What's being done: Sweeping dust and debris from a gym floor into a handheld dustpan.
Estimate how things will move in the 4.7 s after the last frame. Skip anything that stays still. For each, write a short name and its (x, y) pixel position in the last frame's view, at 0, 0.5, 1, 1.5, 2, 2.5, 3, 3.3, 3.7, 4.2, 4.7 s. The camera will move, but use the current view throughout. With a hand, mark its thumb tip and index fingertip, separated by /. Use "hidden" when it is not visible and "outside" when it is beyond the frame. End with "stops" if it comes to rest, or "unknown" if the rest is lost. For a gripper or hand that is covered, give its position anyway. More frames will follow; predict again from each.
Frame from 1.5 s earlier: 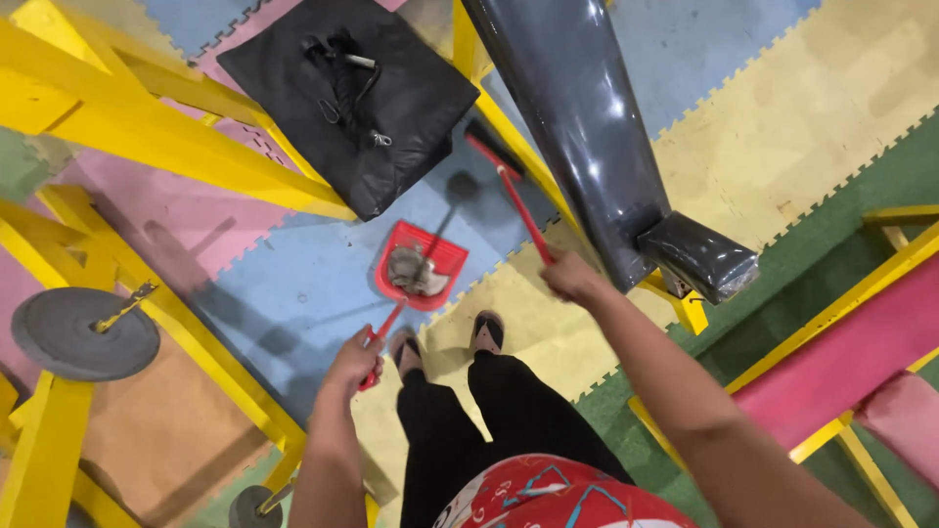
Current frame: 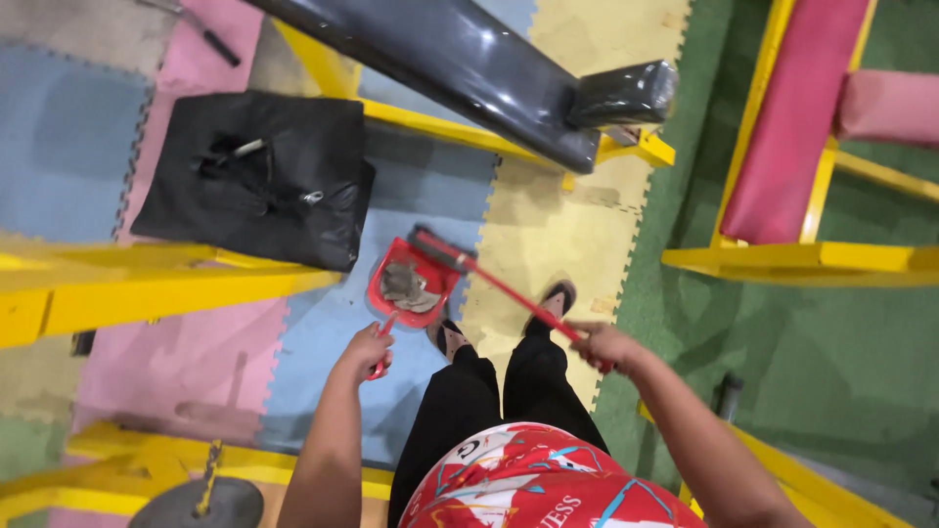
red long-handled dustpan: (409, 287) (432, 286) (503, 273) (689, 242) (785, 196) (802, 140) (769, 43) (699, 2) (651, 3) (629, 10) outside
red broom with black bristles: (487, 276) (515, 280) (584, 307) (772, 298) (818, 301) (797, 240) (811, 128) (808, 82) (720, 83) outside (666, 23)
left hand: (394, 339)/(388, 327) (396, 347)/(385, 317) (457, 337)/(449, 301) (629, 283)/(621, 251) (738, 220)/(747, 197) (780, 158)/(783, 162) (723, 61)/(731, 49) (666, 2)/(668, 3) (626, 6)/(622, 9) (596, 17)/(600, 12) (619, 13)/(620, 11)
right hand: (573, 347)/(566, 325) (521, 361)/(517, 346) (675, 413)/(657, 376) (803, 393)/(793, 368) (838, 387)/(824, 366) (806, 337)/(798, 326) (833, 199)/(819, 197) (789, 133)/(790, 136) (674, 124)/(673, 124) (783, 58)/(758, 65) (689, 76)/(676, 75)

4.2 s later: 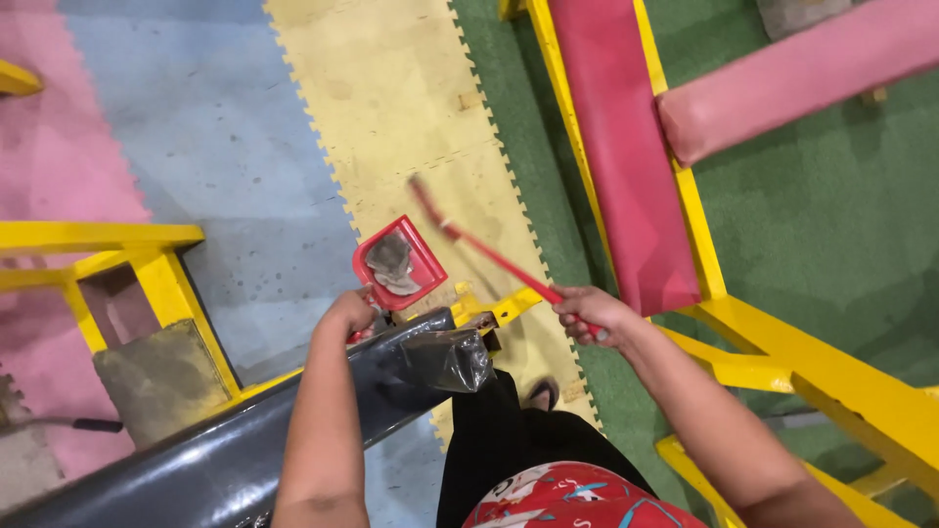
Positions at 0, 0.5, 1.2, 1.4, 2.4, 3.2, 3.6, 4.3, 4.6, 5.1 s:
red long-handled dustpan: (398, 267) (389, 271) (435, 234) (454, 217) (461, 218) (448, 185) (434, 139) (430, 133) (429, 131) (412, 133)
red broom with black bristles: (472, 243) (435, 283) (486, 63) (478, 117) (494, 141) (473, 38) outside outside outside (460, 42)
left hand: (370, 315)/(373, 285) (385, 317)/(388, 289) (431, 287)/(421, 276) (466, 273)/(446, 261) (502, 268)/(474, 255) (483, 246)/(452, 240) (477, 204)/(446, 207) (480, 194)/(450, 207) (492, 188)/(460, 201) (465, 204)/(434, 211)
right hand: (555, 311)/(541, 291) (486, 340)/(477, 320) (533, 124)/(527, 117) (551, 200)/(540, 186) (599, 179)/(587, 171) (579, 44)/(556, 31) outside outside outside outside

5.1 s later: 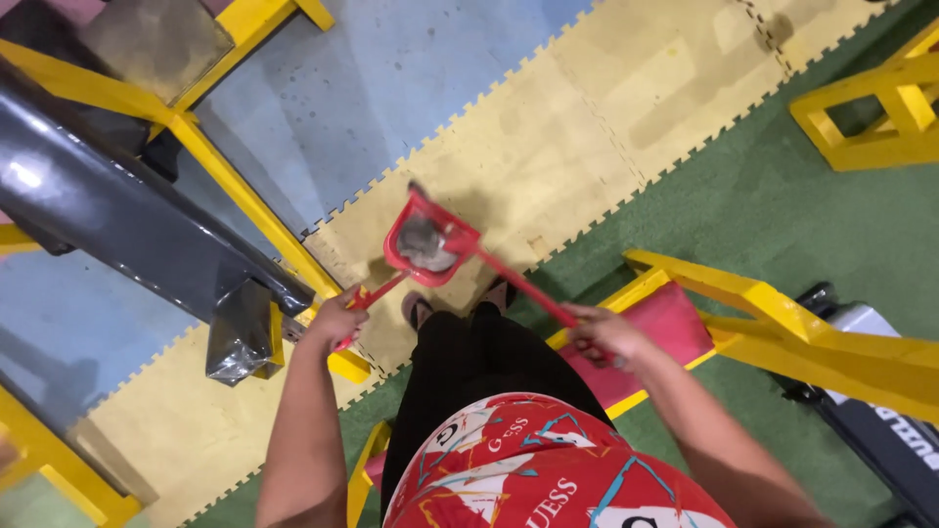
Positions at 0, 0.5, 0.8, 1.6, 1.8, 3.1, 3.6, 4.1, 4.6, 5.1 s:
red long-handled dustpan: (427, 243) (365, 160) (326, 153) (299, 135) (290, 131) (325, 15) (322, 18) (313, 14) (302, 43) (237, 142)
red broom with black bristles: (506, 274) (625, 102) (538, 127) (515, 48) (443, 85) outside outside outside outside outside
left hand: (365, 318)/(361, 286) (306, 253)/(303, 221) (281, 204)/(283, 177) (266, 189)/(279, 163) (266, 188)/(272, 158) (359, 83)/(350, 82) (356, 61)/(342, 63) (353, 49)/(320, 60) (330, 114)/(316, 112) (262, 203)/(254, 200)
right hand: (573, 334)/(562, 304) (639, 166)/(638, 159) (547, 189)/(549, 192) (532, 126)/(533, 125) (460, 166)/(458, 170) outside outside outside outside outside

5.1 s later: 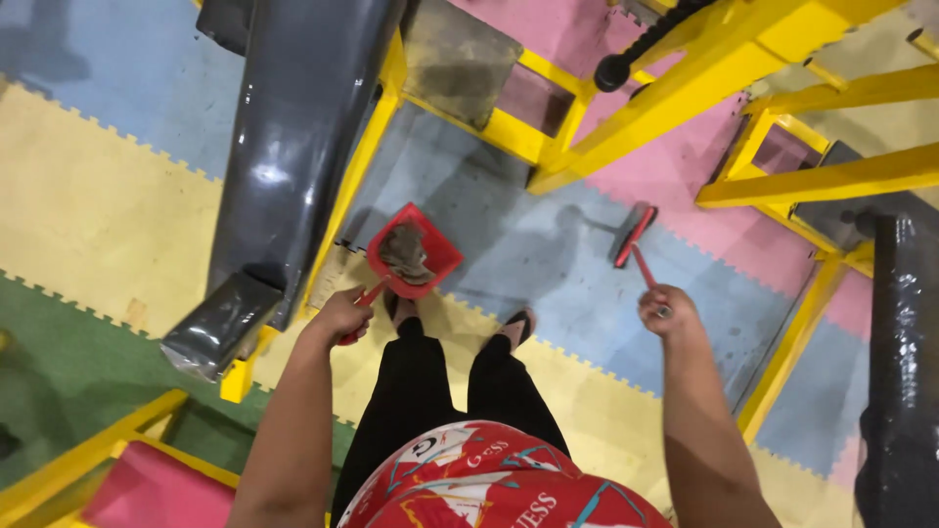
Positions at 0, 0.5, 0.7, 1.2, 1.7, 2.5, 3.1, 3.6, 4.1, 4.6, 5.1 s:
red long-handled dustpan: (411, 255) (361, 220) (358, 210) (357, 218) (353, 222) (363, 247) (430, 367) (453, 407) (461, 426) (481, 418) (539, 479)
red broom with black bristles: (637, 252) (435, 234) (421, 177) (391, 217) (427, 152) (427, 139) (420, 176) (459, 327) (438, 305) (492, 357) (489, 454)
left hand: (370, 313)/(366, 286) (345, 266)/(344, 244) (343, 274)/(345, 268) (373, 269)/(373, 269) (381, 264)/(372, 254) (396, 349)/(372, 331) (488, 435)/(463, 427) (501, 438)/(484, 427) (516, 438)/(482, 439) (547, 403)/(523, 403) (635, 479)/(617, 485)
right hand: (652, 286)/(657, 289) (465, 321)/(467, 301) (456, 281)/(465, 251) (421, 293)/(416, 284) (470, 238)/(470, 244) (502, 154)/(487, 143) (468, 182)/(473, 177) (546, 330)/(528, 322) (516, 252)/(499, 252) (550, 321)/(548, 320) (552, 371)/(512, 363)

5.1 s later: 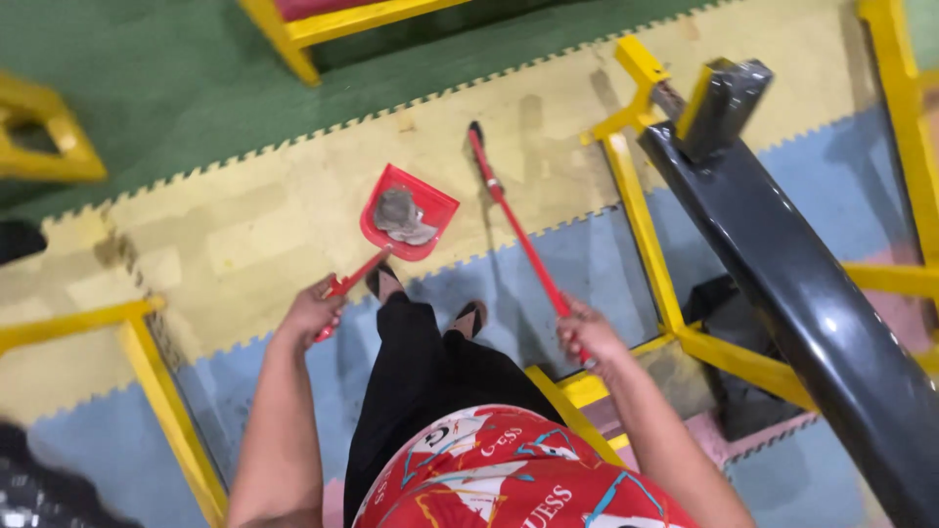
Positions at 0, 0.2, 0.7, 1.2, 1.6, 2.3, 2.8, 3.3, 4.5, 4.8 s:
red long-handled dustpan: (405, 217) (340, 204) (222, 162) (189, 149) (188, 159) (150, 149) (58, 136) (1, 111) outside outside
red broom with black bristles: (508, 213) (500, 185) (500, 92) (246, 162) (357, 101) (154, 113) outside (132, 45) outside outside
left hand: (345, 300)/(334, 274) (290, 290)/(277, 265) (186, 221)/(182, 200) (179, 195)/(183, 196) (215, 201)/(220, 202) (164, 217)/(160, 204) (85, 189)/(82, 190) (24, 154)/(34, 150) outside outside
right hand: (558, 325)/(563, 293) (559, 268)/(560, 243) (523, 127)/(530, 129) (304, 231)/(318, 206) (420, 141)/(418, 131) (245, 137)/(257, 123) (173, 7)/outside (218, 96)/(234, 97) outside outside

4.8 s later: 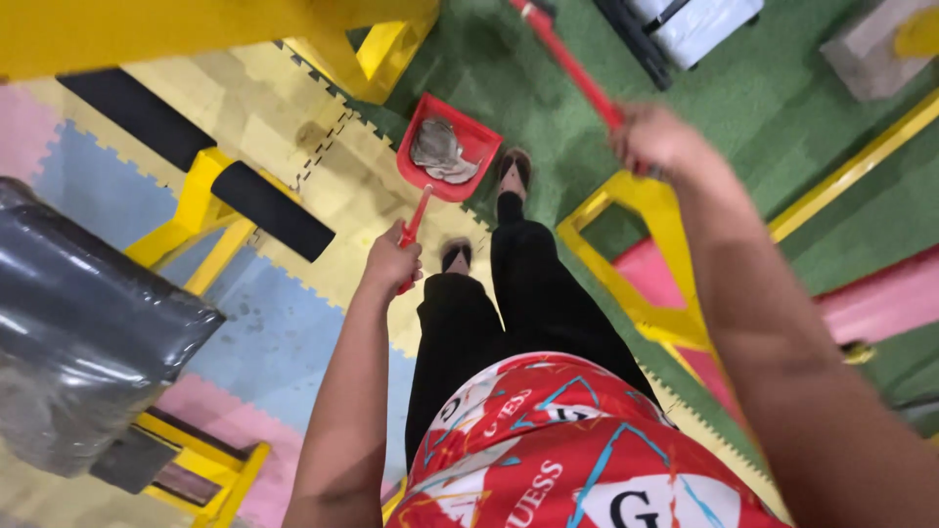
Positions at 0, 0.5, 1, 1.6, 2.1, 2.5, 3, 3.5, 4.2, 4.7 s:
red long-handled dustpan: (446, 153) (459, 106) (467, 96) (473, 87) outside outside outside outside outside outside
red broom with black bristles: (569, 65) (528, 53) (590, 1) (552, 98) (729, 122) (774, 107) (692, 80) (670, 20) outside (667, 119)
left hand: (416, 249)/(400, 218) (445, 191)/(423, 168) (429, 197)/(407, 178) (444, 185)/(418, 164) (527, 65)/(519, 50) outside outside outside outside outside
right hand: (616, 137)/(606, 106) (578, 192)/(578, 185) (688, 92)/(662, 63) (655, 182)/(635, 149) (802, 184)/(820, 183) (815, 168)/(824, 170) (593, 124)/(597, 125) (642, 124)/(643, 120) (592, 57)/(595, 46) (604, 162)/(602, 160)

